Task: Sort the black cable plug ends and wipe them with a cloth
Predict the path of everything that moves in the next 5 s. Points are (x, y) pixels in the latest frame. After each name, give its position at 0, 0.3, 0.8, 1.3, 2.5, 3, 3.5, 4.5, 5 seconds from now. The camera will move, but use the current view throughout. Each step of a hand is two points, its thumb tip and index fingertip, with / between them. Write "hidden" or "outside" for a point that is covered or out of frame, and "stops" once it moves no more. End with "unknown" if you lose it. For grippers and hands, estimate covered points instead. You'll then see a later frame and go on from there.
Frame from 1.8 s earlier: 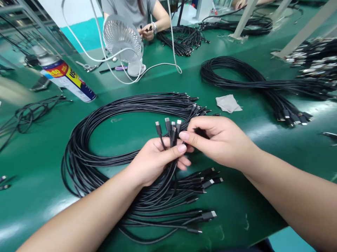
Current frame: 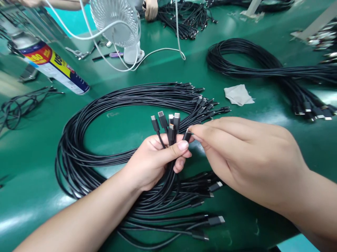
bunch of black USB cables: (168, 173) (169, 173) (168, 173) (168, 172) (168, 175) (168, 180) (167, 174) stops
thin black pen-like tool: hidden hidden hidden hidden (216, 131) (237, 133) hidden hidden hidden
left hand: (194, 143)/(188, 152) (193, 142)/(188, 151) (195, 144)/(187, 150) (192, 142)/(189, 145) (193, 141)/(190, 152) (192, 141)/(195, 144) (198, 144)/(182, 142) (194, 144)/(179, 140) (193, 144)/(179, 140)
right hand: (205, 140)/(189, 135) (207, 138)/(193, 135) (208, 138)/(193, 132) (209, 139)/(192, 130) (200, 130)/(191, 139) (219, 132)/(226, 145) unknown

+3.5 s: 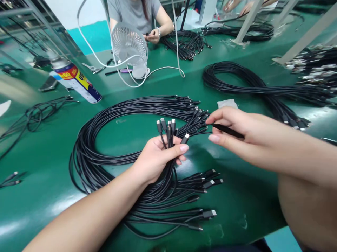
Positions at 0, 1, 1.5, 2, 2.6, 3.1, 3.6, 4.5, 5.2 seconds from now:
thin black pen-like tool: hidden hidden hidden hidden (223, 140) (224, 139) (201, 136) hidden (212, 129)
left hand: (193, 145)/(181, 145) (190, 145)/(179, 143) (190, 146)/(178, 144) (190, 146)/(177, 144) (189, 145)/(177, 144) (191, 145)/(179, 142) (194, 150)/(181, 144) (189, 142)/(190, 147) (183, 136)/(186, 140)

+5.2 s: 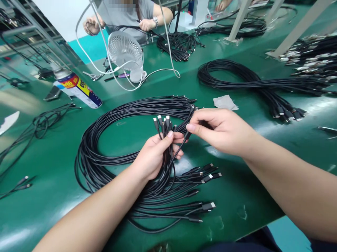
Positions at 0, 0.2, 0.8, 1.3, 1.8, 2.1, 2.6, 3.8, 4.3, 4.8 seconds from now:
bunch of black USB cables: (166, 165) (166, 163) (172, 173) (167, 168) (166, 164) (166, 162) (166, 166) (168, 169) (165, 163) (169, 171)
thin black pen-like tool: (205, 125) (201, 122) (207, 136) (194, 122) hidden hidden hidden (201, 132) (202, 129) (204, 129)
left hand: (179, 133)/(182, 138) (174, 131)/(179, 139) (193, 146)/(197, 146) (182, 137)/(187, 140) (180, 138)/(185, 142) (182, 137)/(181, 139) (184, 141)/(179, 140) (182, 136)/(186, 149) (171, 130)/(179, 133) (187, 144)/(195, 148)
right hand: (185, 128)/(193, 138) (184, 123)/(191, 131) (181, 126)/(187, 131) (189, 124)/(185, 128) (191, 136)/(180, 138) (192, 138)/(180, 136) (189, 139)/(182, 142) (177, 137)/(180, 136) (181, 128)/(186, 134) (180, 127)/(180, 130)

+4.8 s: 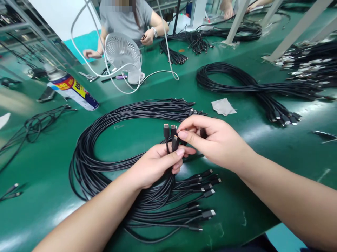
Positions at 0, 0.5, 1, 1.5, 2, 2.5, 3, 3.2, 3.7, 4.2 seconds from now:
bunch of black USB cables: (168, 178) (167, 174) (167, 172) (168, 169) (168, 169) (167, 170) (167, 170) (167, 170) (169, 170) (171, 174)
thin black pen-like tool: (204, 134) (202, 136) (199, 135) (200, 135) (210, 136) (221, 137) (223, 135) (225, 134) (203, 137) (202, 137)
left hand: (187, 149)/(195, 153) (182, 143)/(184, 150) (180, 145)/(189, 146) (183, 146)/(190, 149) (184, 145)/(184, 156) (184, 144)/(183, 158) (184, 145)/(183, 156) (183, 145)/(182, 157) (183, 146)/(190, 148) (187, 147)/(191, 153)
right hand: (179, 132)/(179, 135) (177, 140)/(178, 139) (194, 137)/(189, 142) (196, 137)/(187, 137) (190, 143)/(185, 145) (193, 142)/(186, 143) (196, 143)/(183, 139) (194, 143)/(184, 138) (188, 137)/(183, 142) (186, 139)/(185, 149)

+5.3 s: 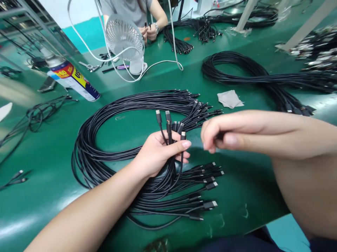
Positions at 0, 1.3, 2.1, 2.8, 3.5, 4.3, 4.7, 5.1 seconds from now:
bunch of black USB cables: (170, 168) (170, 168) (170, 167) (171, 169) (169, 165) (169, 161) (171, 170) (172, 164)
thin black pen-like tool: (221, 136) (221, 135) (235, 132) (203, 129) (199, 139) (206, 120) (205, 130) (206, 126)
left hand: (194, 143)/(182, 144) (195, 143)/(176, 143) (191, 144)/(175, 144) (194, 147)/(182, 143) (187, 135)/(183, 139) (182, 130)/(183, 135) (196, 144)/(188, 150) (188, 137)/(189, 144)
right hand: (203, 151)/(200, 147) (194, 139)/(185, 137) (201, 135)/(187, 128) (185, 131)/(189, 139) (188, 142)/(191, 148) (188, 126)/(191, 129) (183, 130)/(184, 131) (184, 132)/(182, 136)

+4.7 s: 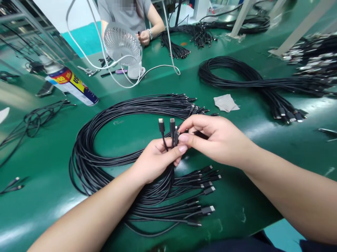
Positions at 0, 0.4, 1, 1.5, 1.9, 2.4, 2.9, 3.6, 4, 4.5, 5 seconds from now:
bunch of black USB cables: (168, 175) (169, 170) (168, 166) (168, 166) (169, 167) (169, 166) (168, 169) (167, 171) (167, 172) (169, 173) (168, 169)
thin black pen-like tool: (201, 135) (202, 131) (208, 135) (213, 137) (215, 137) (219, 137) (200, 131) (204, 129) (200, 129) (195, 135) (188, 135)
left hand: (192, 149)/(185, 155) (184, 142)/(186, 149) (181, 137)/(181, 142) (183, 139)/(183, 144) (182, 140)/(181, 144) (182, 138)/(185, 141) (184, 139)/(183, 145) (188, 140)/(184, 147) (183, 138)/(186, 146) (190, 146)/(186, 153) (184, 141)/(185, 143)
right hand: (179, 135)/(180, 135) (181, 137)/(178, 141) (189, 139)/(179, 135) (187, 137)/(180, 134) (189, 137)/(180, 132) (194, 136)/(181, 128) (183, 133)/(181, 139) (191, 131)/(187, 137) (182, 132)/(180, 134) (181, 136)/(188, 145) (195, 136)/(189, 139)

